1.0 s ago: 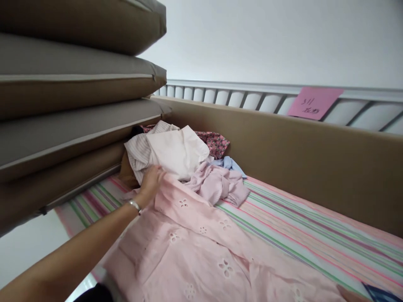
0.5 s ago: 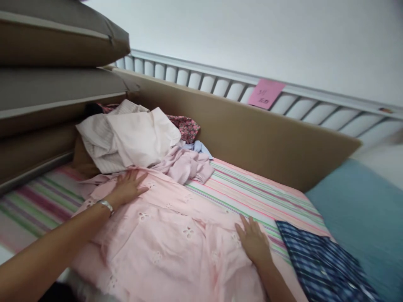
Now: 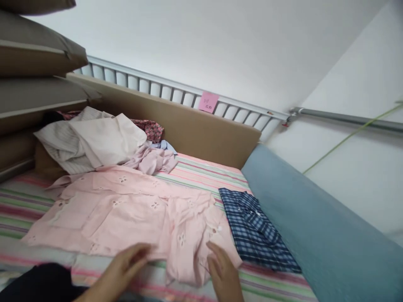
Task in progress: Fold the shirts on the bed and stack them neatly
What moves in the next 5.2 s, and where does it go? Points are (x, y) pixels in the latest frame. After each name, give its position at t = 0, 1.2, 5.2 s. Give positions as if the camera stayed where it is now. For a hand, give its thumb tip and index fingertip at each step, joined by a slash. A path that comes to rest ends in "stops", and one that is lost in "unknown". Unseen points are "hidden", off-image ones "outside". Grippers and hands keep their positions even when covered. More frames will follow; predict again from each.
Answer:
pink eyelet shirt: (139, 218) (139, 225) (158, 221)
left hand: (145, 254)/(151, 245) outside/(174, 281) (78, 192)/(74, 198)
right hand: (211, 257)/(206, 244) (194, 283)/(188, 286) (114, 215)/(120, 202)

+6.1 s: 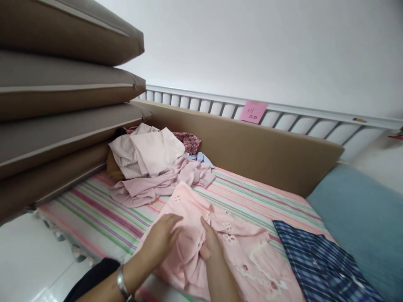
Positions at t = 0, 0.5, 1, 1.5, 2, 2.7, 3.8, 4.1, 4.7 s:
pink eyelet shirt: (211, 243) (196, 236) (184, 240) (183, 246) (183, 247) (180, 248) (210, 268) (215, 260) (219, 262)
left hand: (182, 231)/(186, 223) (139, 232)/(141, 232) (139, 253)/(145, 252) (140, 257)/(146, 254) (140, 258)/(147, 254) (135, 260)/(141, 258) (172, 271)/(175, 268) (182, 252)/(185, 248) (193, 232)/(196, 223)

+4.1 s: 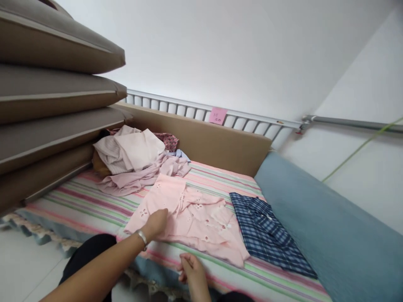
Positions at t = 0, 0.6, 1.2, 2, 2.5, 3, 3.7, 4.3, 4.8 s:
pink eyelet shirt: (188, 218) (189, 217) (188, 219) (172, 206) (163, 211) (167, 211) (193, 222) (196, 224) (198, 226)
left hand: (165, 217)/(167, 215) (172, 203)/(175, 198) (181, 208)/(183, 200) (152, 189)/(163, 194) (146, 199)/(150, 195) (144, 214)/(142, 209) (167, 187)/(167, 183) (165, 218)/(159, 224) (160, 217)/(159, 221)
right hand: (180, 254)/(180, 258) (232, 249)/(229, 247) (233, 229)/(235, 234) (160, 196)/(163, 184) (180, 197)/(184, 194) unknown

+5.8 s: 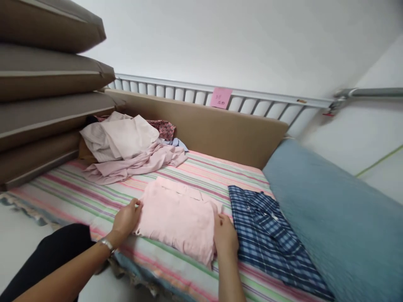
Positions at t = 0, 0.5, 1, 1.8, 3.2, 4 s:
left hand: (141, 204)/(139, 206) (142, 205)/(140, 205) (151, 183)/(149, 189) (150, 185)/(148, 185) (169, 216)/(171, 203) (168, 210)/(169, 195)

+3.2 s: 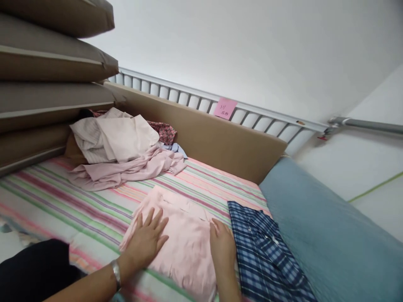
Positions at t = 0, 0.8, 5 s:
pink eyelet shirt: (176, 239) (170, 233) hidden
left hand: (167, 236)/(169, 219) (167, 229)/(168, 211) (157, 240)/(163, 228)
right hand: (213, 223)/(212, 219) (206, 213)/(206, 206) unknown

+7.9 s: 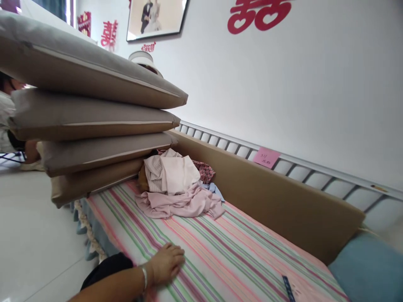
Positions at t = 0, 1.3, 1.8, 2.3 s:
white shirt: (179, 174) hidden (203, 252) (199, 244)

